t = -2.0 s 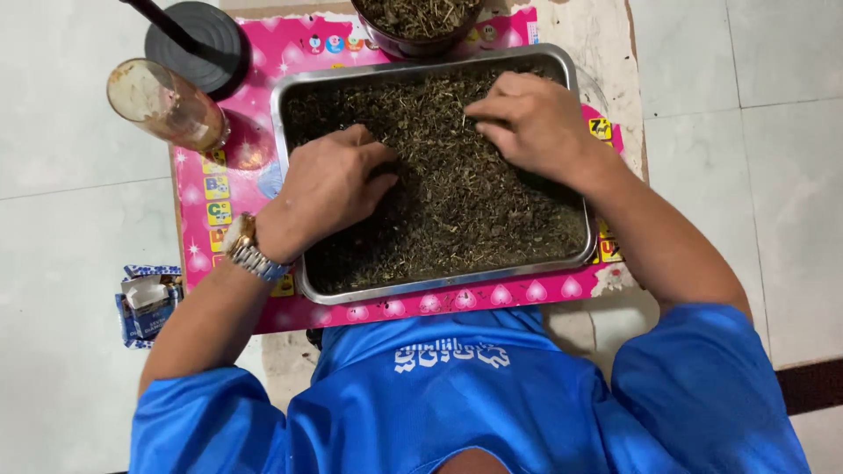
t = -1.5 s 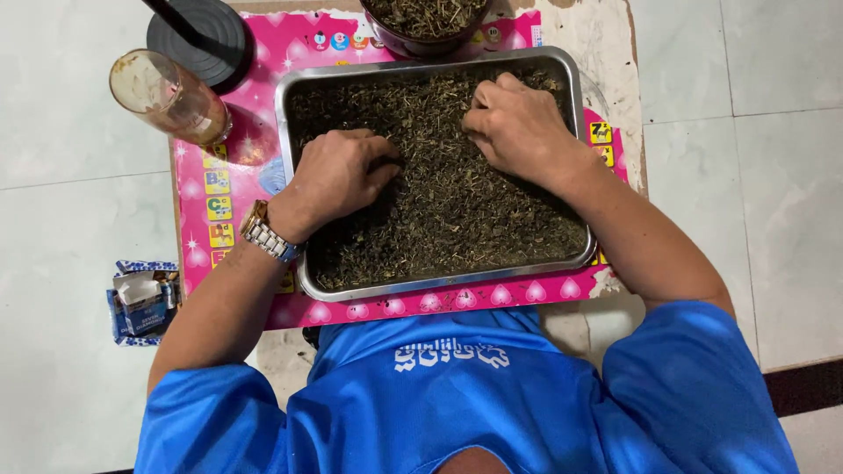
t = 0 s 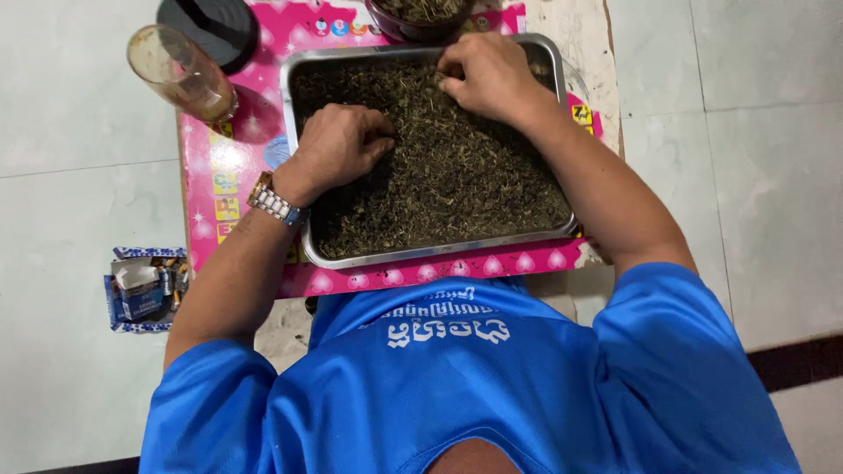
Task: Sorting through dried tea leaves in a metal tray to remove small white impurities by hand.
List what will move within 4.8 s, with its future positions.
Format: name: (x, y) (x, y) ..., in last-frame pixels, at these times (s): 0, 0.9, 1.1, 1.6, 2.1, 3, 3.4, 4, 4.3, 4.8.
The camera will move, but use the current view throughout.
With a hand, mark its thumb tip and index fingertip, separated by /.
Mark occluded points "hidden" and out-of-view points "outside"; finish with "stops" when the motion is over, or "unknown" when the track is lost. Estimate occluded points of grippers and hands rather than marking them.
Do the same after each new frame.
left hand: (386, 145)/(389, 134) (385, 146)/(391, 135) (385, 146)/(390, 134) (384, 145)/(390, 134) (385, 145)/(389, 133) (385, 146)/(389, 135) (384, 145)/(390, 132) (386, 146)/(391, 134) (390, 145)/(390, 136) (404, 144)/(398, 129)
right hand: (439, 91)/(441, 75) (464, 92)/(449, 86) (453, 105)/(443, 91) (441, 115)/(442, 110) (450, 129)/(445, 128) (445, 23)/(453, 21) (443, 96)/(441, 91) (437, 121)/(443, 120) (440, 127)/(438, 126) (442, 115)/(441, 109)

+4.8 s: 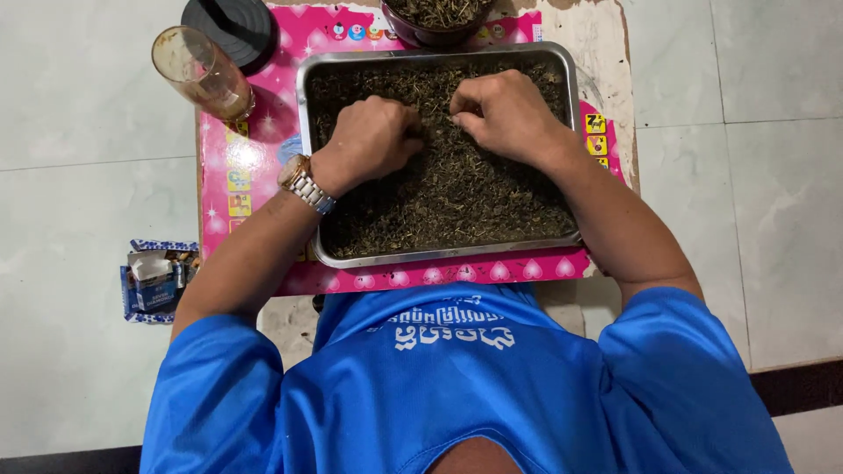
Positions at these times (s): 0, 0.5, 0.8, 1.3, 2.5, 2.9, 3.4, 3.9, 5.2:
left hand: (416, 145)/(410, 131) (413, 134)/(400, 129) (415, 133)/(410, 126) (406, 66)/(412, 70) (368, 176)/(382, 158) (385, 168)/(393, 160) (397, 128)/(393, 122) (396, 109)/(401, 108) (399, 117)/(399, 108)
right hand: (455, 118)/(454, 112) (437, 121)/(442, 114) (445, 124)/(451, 124) (450, 49)/(450, 49) (489, 155)/(479, 128) (497, 158)/(486, 136) (466, 122)/(476, 112) (437, 94)/(431, 78) (454, 111)/(453, 109)

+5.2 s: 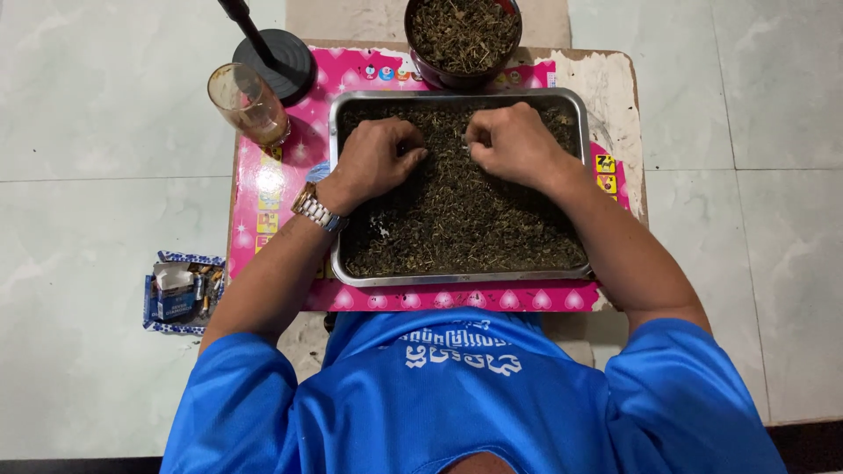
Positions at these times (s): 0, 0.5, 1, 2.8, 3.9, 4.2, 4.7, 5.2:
right hand: (472, 146)/(470, 145) (486, 164)/(471, 159) (484, 167)/(469, 161) (473, 167)/(472, 167) (477, 163)/(473, 156) (475, 164)/(472, 158) (475, 98)/(465, 91) (456, 134)/(453, 113)

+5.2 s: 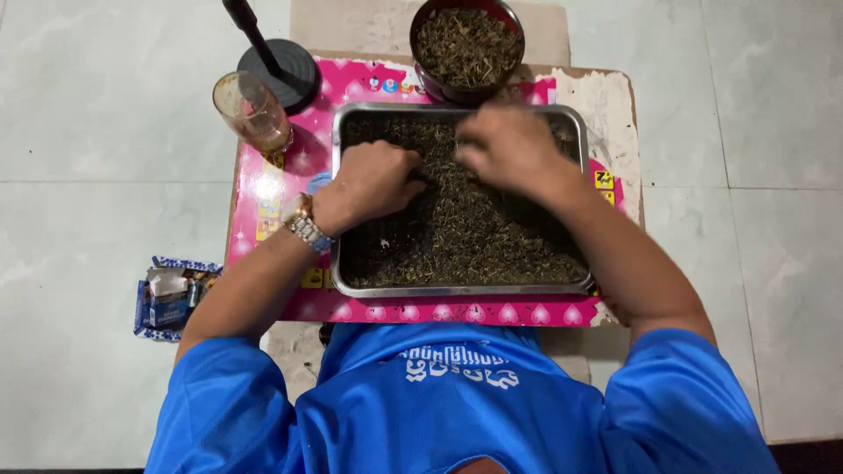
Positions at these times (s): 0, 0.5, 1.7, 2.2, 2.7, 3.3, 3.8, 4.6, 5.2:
small pale tea stem: hidden hidden (457, 172) (446, 177) (489, 38) hidden hidden hidden hidden
left hand: (418, 184)/(407, 173) (426, 183)/(425, 173) (434, 179)/(430, 167) (438, 181)/(432, 177) (438, 191)/(431, 180) (431, 195)/(431, 186) (428, 183)/(428, 178) (433, 192)/(428, 188) (434, 205)/(431, 195)
right hand: (459, 144)/(457, 124) (461, 176)/(463, 170) (460, 170)/(463, 170) (456, 175)/(454, 174) (493, 40)/(484, 44) (458, 186)/(455, 165) (460, 174)/(464, 170) (456, 186)/(463, 180) (455, 192)/(459, 188)

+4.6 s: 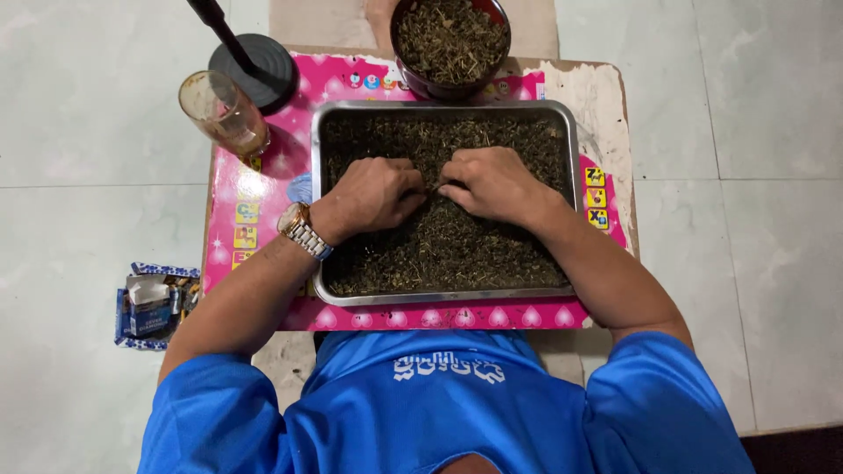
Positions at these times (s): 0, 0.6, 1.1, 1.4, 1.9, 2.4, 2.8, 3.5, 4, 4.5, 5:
small pale tea stem: hidden hidden hidden hidden hidden hidden hidden (441, 179) (440, 171) (453, 26) hidden
left hand: (418, 196)/(414, 192) (421, 210)/(417, 199) (426, 197)/(416, 195) (425, 184)/(423, 187) (418, 173)/(411, 175) (416, 196)/(412, 188) (423, 199)/(413, 178) (423, 185)/(413, 177) (421, 185)/(411, 177) (425, 187)/(406, 179) (402, 169)/(393, 168)
right hand: (443, 189)/(450, 182) (442, 196)/(445, 191) (440, 185)/(441, 184) (441, 179)/(436, 174) (437, 192)/(443, 175) (442, 178)/(444, 175) (441, 198)/(444, 180) (441, 183)/(443, 174) (443, 174)/(439, 167) (456, 22)/(450, 9) (461, 122)/(452, 108)

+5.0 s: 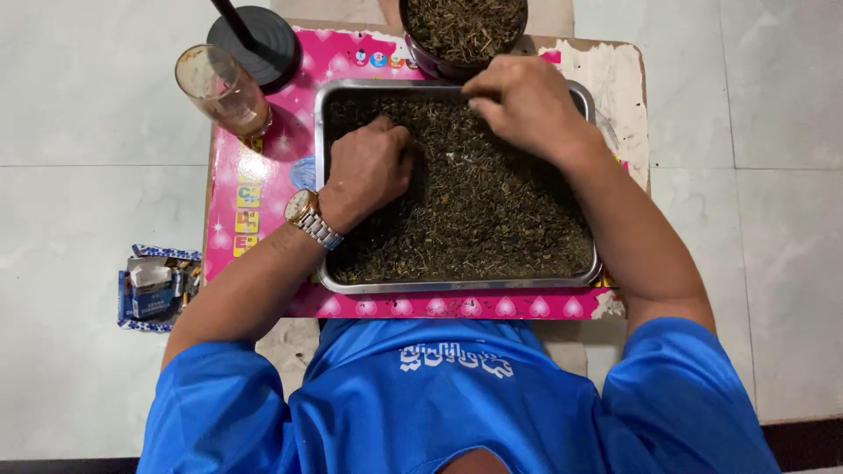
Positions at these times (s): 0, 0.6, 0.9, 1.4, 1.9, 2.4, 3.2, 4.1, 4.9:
left hand: (409, 154)/(400, 153) (411, 157)/(398, 154) (412, 158)/(396, 157) (407, 160)/(400, 158) (407, 159)/(399, 159) (410, 161)/(396, 155) (426, 144)/(420, 144) (469, 197)/(480, 185) (465, 200)/(479, 193)
right hand: (472, 104)/(463, 90) (493, 127)/(503, 128) (493, 127)/(498, 128) (482, 137)/(479, 134) (478, 151)/(468, 144) (487, 91)/(482, 90) (451, 137)/(457, 127) (437, 187)/(450, 164) (439, 196)/(453, 171)

